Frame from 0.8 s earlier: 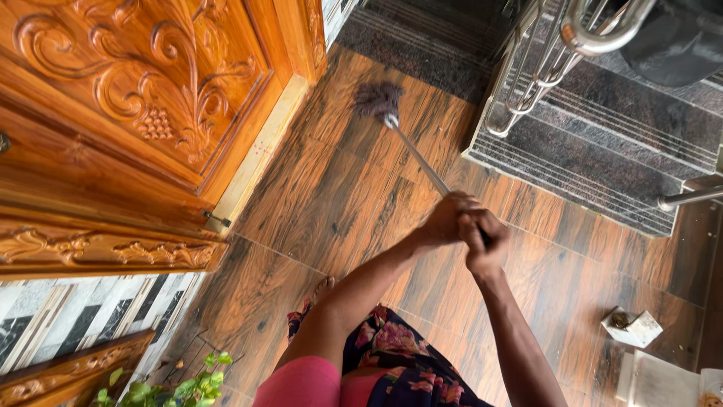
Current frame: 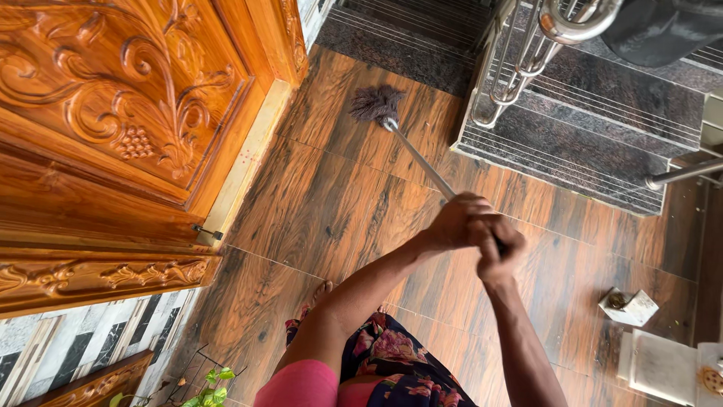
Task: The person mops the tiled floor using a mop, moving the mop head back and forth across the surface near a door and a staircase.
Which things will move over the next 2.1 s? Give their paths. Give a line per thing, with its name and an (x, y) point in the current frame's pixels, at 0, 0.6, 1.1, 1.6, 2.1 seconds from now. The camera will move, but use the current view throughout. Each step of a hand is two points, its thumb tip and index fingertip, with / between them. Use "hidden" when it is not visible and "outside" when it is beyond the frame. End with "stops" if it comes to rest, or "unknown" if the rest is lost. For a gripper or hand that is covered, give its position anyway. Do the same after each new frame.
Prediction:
string mop with metal handle: (423, 163) (441, 173) (477, 212) (480, 168) (505, 216)
left hand: (505, 229)/(487, 229) (488, 244)/(477, 241) (551, 296)/(522, 287) (515, 267)/(497, 254) (564, 307)/(538, 293)
right hand: (484, 228)/(476, 228) (465, 243)/(460, 241) (565, 298)/(548, 300) (506, 258)/(500, 254) (582, 305)/(571, 300)

